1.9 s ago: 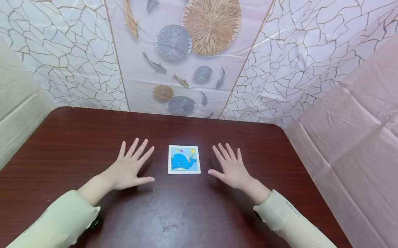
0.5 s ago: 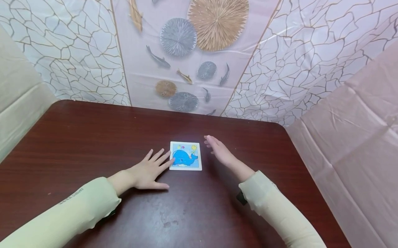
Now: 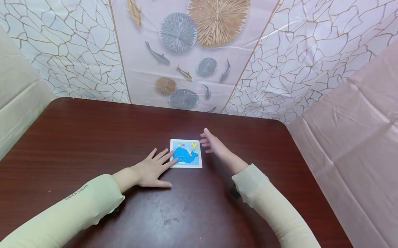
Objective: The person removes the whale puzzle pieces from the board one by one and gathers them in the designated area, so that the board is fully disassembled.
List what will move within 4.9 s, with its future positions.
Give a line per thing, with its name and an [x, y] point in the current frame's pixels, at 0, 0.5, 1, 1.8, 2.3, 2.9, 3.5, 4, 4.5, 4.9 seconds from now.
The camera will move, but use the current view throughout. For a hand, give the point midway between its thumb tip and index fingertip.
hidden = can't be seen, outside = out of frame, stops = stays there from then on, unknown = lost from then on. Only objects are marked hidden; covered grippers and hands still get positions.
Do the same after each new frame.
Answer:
right hand: [206, 132] [203, 132] [201, 136] [202, 137] [201, 137] [201, 136] [201, 137] [200, 142] stops

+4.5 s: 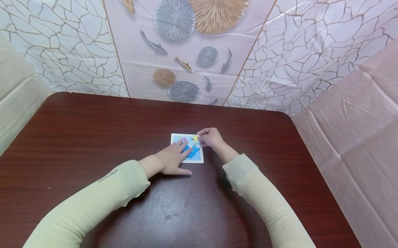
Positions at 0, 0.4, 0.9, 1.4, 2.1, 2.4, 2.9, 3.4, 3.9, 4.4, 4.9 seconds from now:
yellow sun puzzle piece: [195, 139] [195, 139] [198, 138] [211, 135] [229, 137] [234, 140] [234, 145] stops
right hand: [201, 136] [201, 136] [204, 135] [217, 132] [235, 134] [239, 137] [239, 141] [239, 141] [227, 135] [204, 134] [197, 136]

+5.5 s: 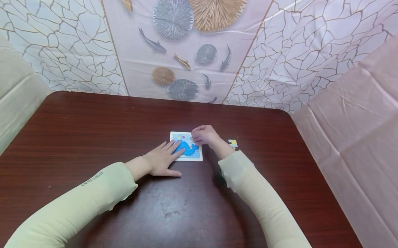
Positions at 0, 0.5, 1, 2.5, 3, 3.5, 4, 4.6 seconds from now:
pale puzzle piece with pink spot: [186, 137] [186, 137] [186, 136] [186, 136] [185, 136] [192, 134] [206, 133] [219, 136]
right hand: [196, 133] [194, 134] [193, 134] [193, 135] [192, 133] [200, 131] [215, 131] [228, 134]

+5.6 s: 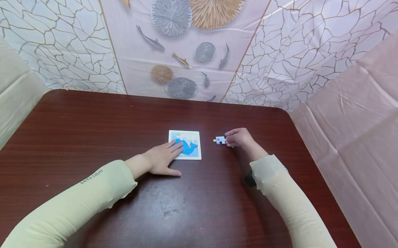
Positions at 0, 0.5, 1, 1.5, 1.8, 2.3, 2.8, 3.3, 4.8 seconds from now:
right hand: [229, 136] [230, 133] [217, 127] [194, 131] [185, 131] [182, 132] stops

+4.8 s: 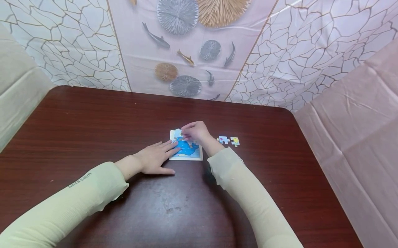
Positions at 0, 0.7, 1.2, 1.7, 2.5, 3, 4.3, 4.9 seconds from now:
light blue corner puzzle piece: [178, 134] [193, 131] [204, 133] [211, 136] stops
right hand: [185, 130] [201, 129] [211, 130] [218, 133] [218, 134] [219, 131] [203, 137] [199, 137]

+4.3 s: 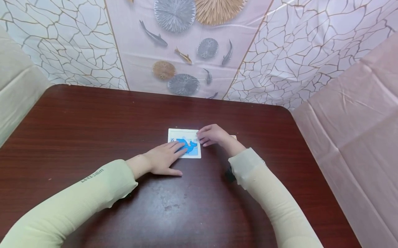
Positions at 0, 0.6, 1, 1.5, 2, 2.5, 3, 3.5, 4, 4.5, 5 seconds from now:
whale tail puzzle piece: [193, 144] [193, 144] [193, 144] [193, 144] [194, 144] [193, 143] [195, 142] [202, 139] [215, 139] [226, 145] [234, 148]
right hand: [201, 136] [197, 135] [196, 136] [195, 135] [195, 137] [197, 138] [200, 137] [208, 135] [220, 136] [230, 140] [239, 144]

